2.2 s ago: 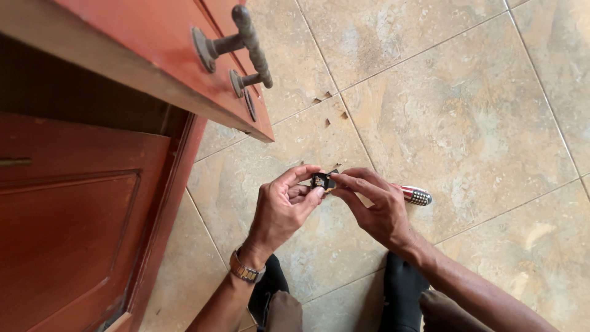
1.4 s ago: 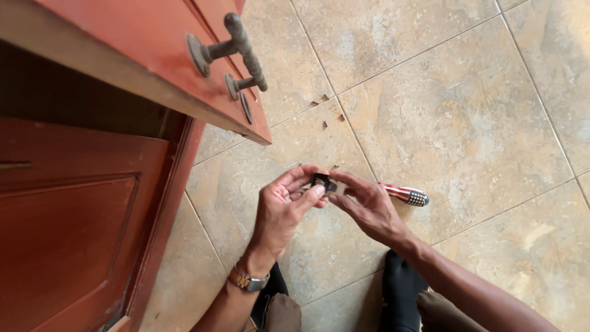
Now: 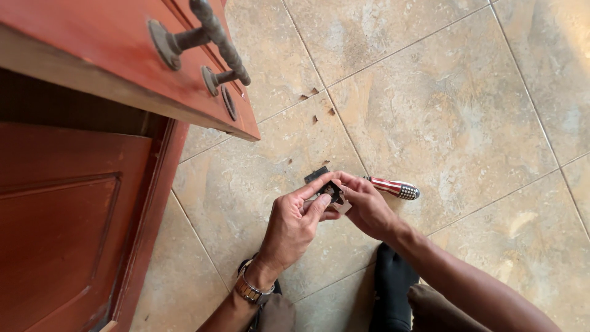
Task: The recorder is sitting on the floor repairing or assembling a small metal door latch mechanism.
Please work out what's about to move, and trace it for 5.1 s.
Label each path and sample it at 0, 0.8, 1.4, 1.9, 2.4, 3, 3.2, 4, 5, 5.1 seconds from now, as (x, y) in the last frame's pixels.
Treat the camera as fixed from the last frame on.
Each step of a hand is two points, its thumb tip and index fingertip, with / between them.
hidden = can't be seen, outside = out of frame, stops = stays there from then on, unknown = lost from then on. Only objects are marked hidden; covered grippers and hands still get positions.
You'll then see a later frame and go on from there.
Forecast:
small black square lock body: (331, 192) (325, 186) (324, 186) (325, 188) (326, 189) (326, 190) (326, 187) (328, 191) (323, 188) (319, 184)
flat brass latch bolt: (342, 205) (339, 199) (339, 200) (340, 200) (342, 199) (342, 199) (342, 197) (343, 202) (337, 195) (336, 187)
left hand: (328, 197)/(337, 173) (322, 192)/(327, 167) (328, 197)/(326, 166) (328, 199)/(328, 169) (330, 197)/(328, 170) (332, 201)/(327, 171) (335, 202)/(325, 167) (333, 205)/(330, 173) (325, 200)/(326, 171) (326, 194)/(320, 167)
right hand: (337, 185)/(324, 181) (337, 200)/(330, 174) (339, 199)/(328, 174) (332, 193)/(324, 185) (335, 196)/(339, 187) (329, 201)/(332, 191) (324, 204)/(327, 178) (331, 204)/(327, 195) (332, 196)/(328, 195) (331, 190)/(330, 177)

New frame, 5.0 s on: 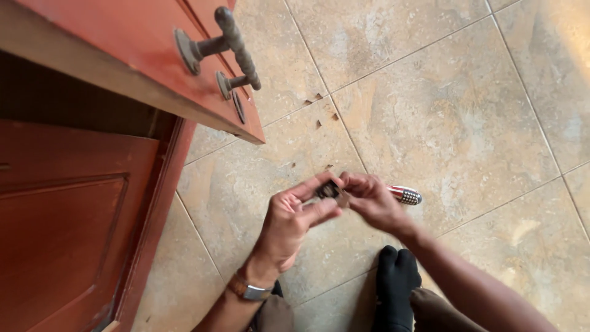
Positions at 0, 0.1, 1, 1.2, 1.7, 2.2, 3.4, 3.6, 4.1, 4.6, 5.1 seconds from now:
small black square lock body: (329, 191) (325, 186) (344, 145) (376, 87) hidden hidden (365, 142) (361, 142) (359, 134) (375, 139) (363, 133)
flat brass latch bolt: (342, 198) (341, 190) (361, 150) (397, 94) hidden hidden (376, 145) (371, 143) (370, 135) (380, 138) (389, 133)
left hand: (332, 203)/(332, 174) (332, 197)/(327, 170) (348, 158)/(348, 128) (384, 106)/(381, 67) unknown
right hand: (337, 199)/(334, 198) (336, 193)/(336, 180) (349, 157)/(350, 156) (371, 113)/(372, 98) outside outside (367, 152)/(369, 146) (365, 151)/(366, 146) (387, 142)/(380, 122) (386, 137)/(385, 129) (396, 133)/(395, 123)

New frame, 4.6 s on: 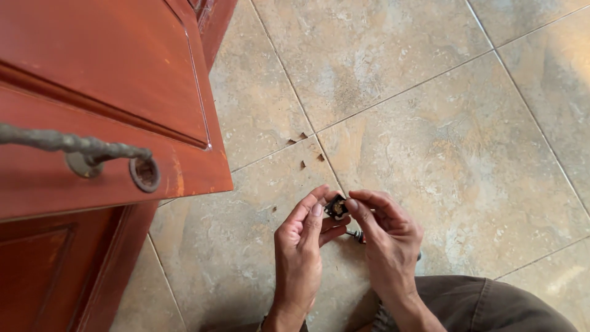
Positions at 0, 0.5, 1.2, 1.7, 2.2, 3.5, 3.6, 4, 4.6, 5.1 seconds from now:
small black square lock body: (336, 207) (321, 203) (319, 200) (326, 199) (327, 202) (332, 200) (334, 200) (340, 223) (339, 253) (323, 254)
left hand: (318, 206)/(330, 188) (324, 217)/(318, 181) (322, 210)/(317, 184) (324, 211)/(320, 201) (326, 214)/(320, 205) (334, 212)/(327, 181) (337, 211)/(331, 181) (342, 243)/(341, 204) (346, 288)/(341, 247) (337, 276)/(321, 244)
right hand: (352, 204)/(351, 194) (360, 203)/(359, 190) (330, 211)/(323, 193) (333, 206)/(327, 196) (335, 206)/(328, 197) (338, 210)/(335, 201) (342, 208)/(336, 197) (346, 232)/(335, 222) (342, 259)/(343, 255) (334, 257)/(340, 256)

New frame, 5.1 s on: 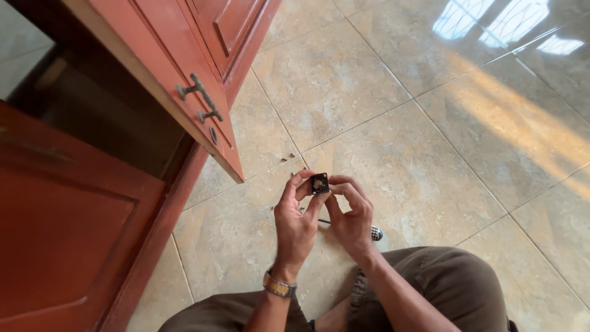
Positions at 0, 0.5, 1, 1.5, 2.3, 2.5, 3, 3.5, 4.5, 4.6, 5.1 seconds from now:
small black square lock body: (319, 184) (331, 199) (323, 183) (334, 182) (336, 179) (337, 179) (329, 175) (334, 178) (331, 176) (331, 176) (290, 162)
left hand: (328, 191)/(317, 173) (334, 209)/(339, 187) (330, 192)/(319, 171) (340, 190)/(331, 169) (339, 191)/(330, 167) (339, 191)/(329, 169) (329, 185)/(326, 164) (333, 187)/(332, 167) (338, 186)/(329, 166) (339, 186)/(329, 165) (298, 170)/(288, 153)
right hand: (327, 193)/(330, 188) (334, 208)/(329, 209) (328, 191)/(322, 188) (335, 192)/(334, 185) (332, 192)/(336, 190) (334, 192)/(341, 188) (335, 189)/(333, 173) (336, 187)/(330, 182) (341, 180)/(331, 171) (342, 180)/(331, 170) (347, 182)/(343, 173)

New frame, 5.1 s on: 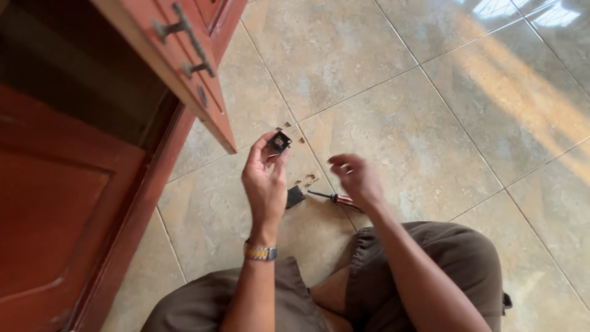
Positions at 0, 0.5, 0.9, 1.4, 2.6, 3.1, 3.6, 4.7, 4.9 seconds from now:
small black square lock body: (279, 142) (292, 154) (311, 148) stops
flat brass latch bolt: (311, 179) (315, 167) (332, 157) (325, 154) (324, 158) stops
left hand: (288, 150)/(277, 133) (298, 159)/(290, 146) (315, 155)/(308, 138) (317, 159)/(314, 139) (317, 162)/(313, 141) (315, 164)/(312, 143) (315, 164)/(309, 140) (318, 163)/(314, 138) (320, 155)/(315, 140)
right hand: (336, 165)/(332, 156) (321, 173)/(322, 163) (334, 163)/(336, 151) (326, 162)/(329, 149) (336, 156)/(330, 165) (333, 154)/(329, 166) (331, 157)/(328, 170) stops

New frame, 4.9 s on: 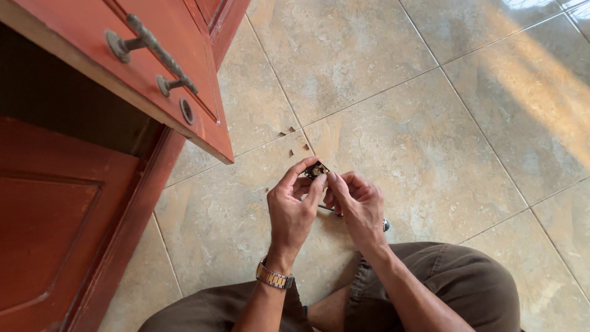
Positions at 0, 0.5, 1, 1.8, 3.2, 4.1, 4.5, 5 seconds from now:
small black square lock body: (316, 171) (311, 171) (315, 175) (324, 179) (316, 187) (327, 186) stops
flat brass latch bolt: (325, 176) (323, 180) (326, 185) (333, 182) (326, 187) (336, 188) stops
left hand: (322, 177)/(318, 159) (318, 175)/(314, 159) (321, 178)/(315, 159) (335, 187)/(332, 165) (328, 190)/(323, 171) (337, 191)/(333, 166) stops
right hand: (335, 177)/(329, 188) (327, 185)/(318, 172) (323, 188)/(317, 169) (332, 184)/(326, 174) (331, 191)/(325, 179) (339, 194)/(325, 177) (330, 195)/(332, 193) (331, 200)/(331, 193)

